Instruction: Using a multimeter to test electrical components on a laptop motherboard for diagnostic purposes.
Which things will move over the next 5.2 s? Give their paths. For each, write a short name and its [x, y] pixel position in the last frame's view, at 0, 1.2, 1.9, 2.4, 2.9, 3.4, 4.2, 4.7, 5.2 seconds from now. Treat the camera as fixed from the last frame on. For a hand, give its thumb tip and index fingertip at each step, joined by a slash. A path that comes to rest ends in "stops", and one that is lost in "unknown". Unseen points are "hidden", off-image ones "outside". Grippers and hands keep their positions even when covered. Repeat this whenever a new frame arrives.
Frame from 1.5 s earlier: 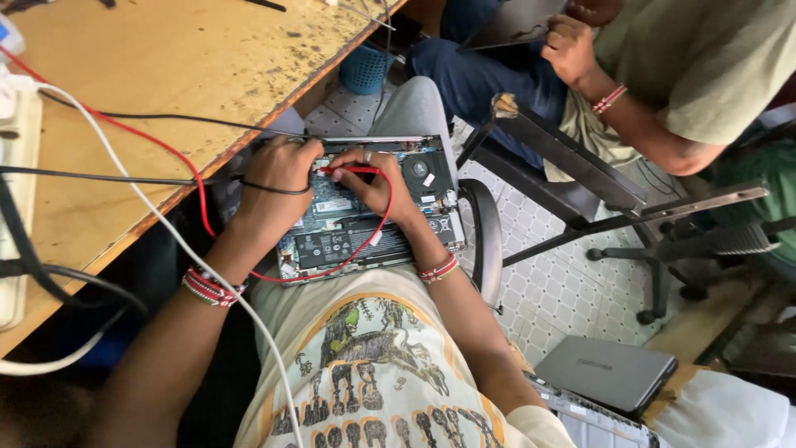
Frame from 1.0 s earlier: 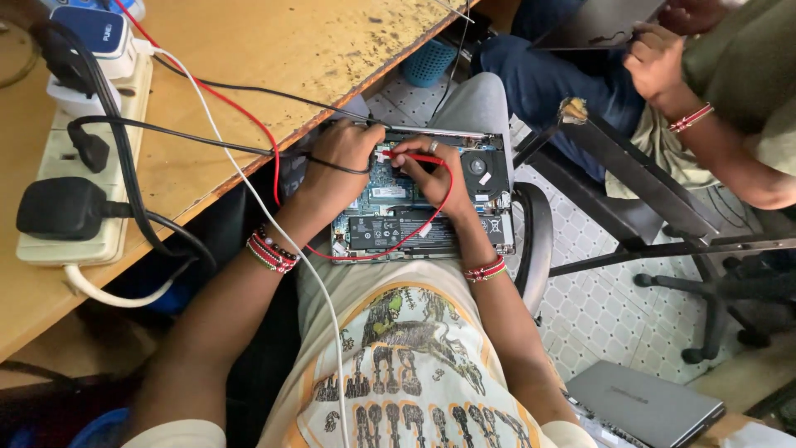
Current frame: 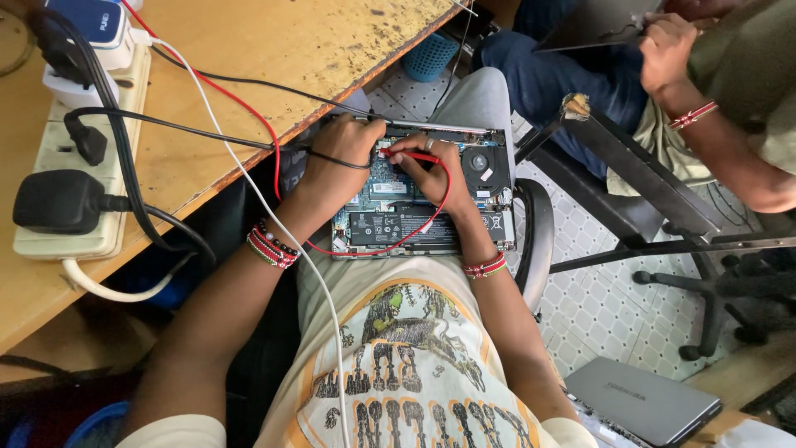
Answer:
red multimeter probe: [407, 153] [405, 156] [409, 156] [422, 150] stops

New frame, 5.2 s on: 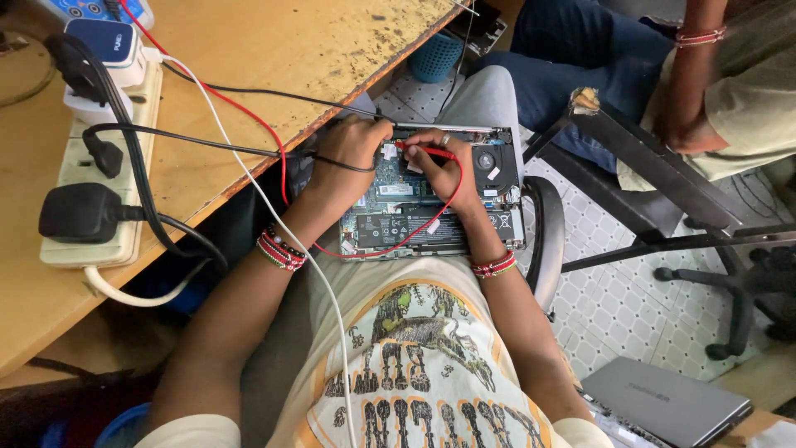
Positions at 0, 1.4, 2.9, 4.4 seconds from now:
left hand: [370, 145]/[383, 143] [378, 143]/[395, 138] [377, 144]/[394, 130] [376, 146]/[399, 130]

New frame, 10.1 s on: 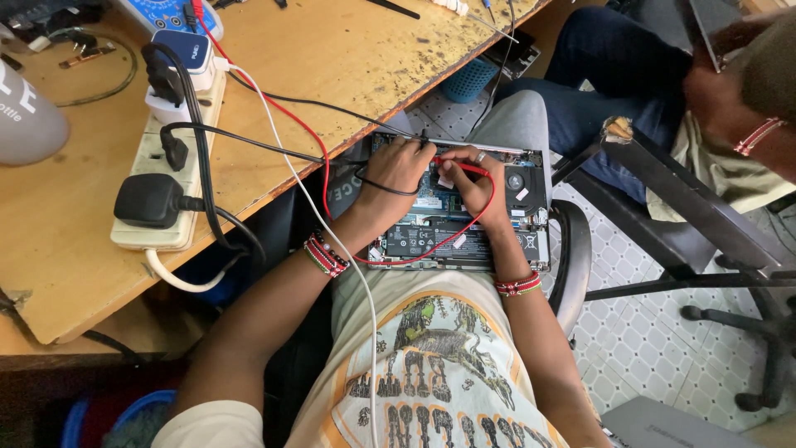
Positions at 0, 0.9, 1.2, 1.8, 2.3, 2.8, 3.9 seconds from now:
red multimeter probe: [461, 165] [461, 165] [462, 165] [465, 166] [465, 166] [465, 165] [473, 154]
black multimeter probe: [423, 137] [423, 138] [425, 138] [432, 142] [436, 145] [438, 147] [446, 139]
left hand: [412, 163]/[429, 155] [410, 165]/[428, 155] [418, 165]/[431, 155] [441, 161]/[447, 154] [440, 159]/[437, 133] [442, 158]/[437, 142] [443, 163]/[460, 147]
right hand: [443, 161]/[440, 158] [444, 162]/[439, 159] [442, 162]/[439, 159] [443, 161]/[440, 157] [445, 161]/[442, 158] [444, 162]/[440, 158] [462, 149]/[457, 140]

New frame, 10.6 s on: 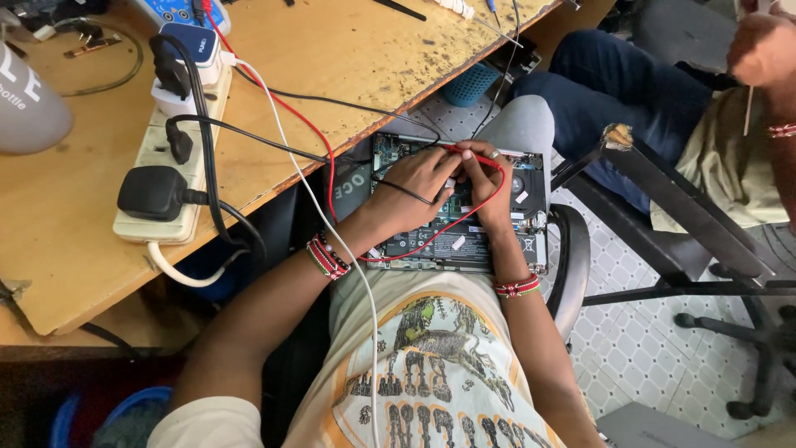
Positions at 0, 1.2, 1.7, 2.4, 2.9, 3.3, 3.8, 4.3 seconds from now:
left hand: [449, 188]/[462, 159] [453, 200]/[465, 165] [451, 201]/[462, 165] [449, 201]/[462, 166] [443, 207]/[459, 169] stops

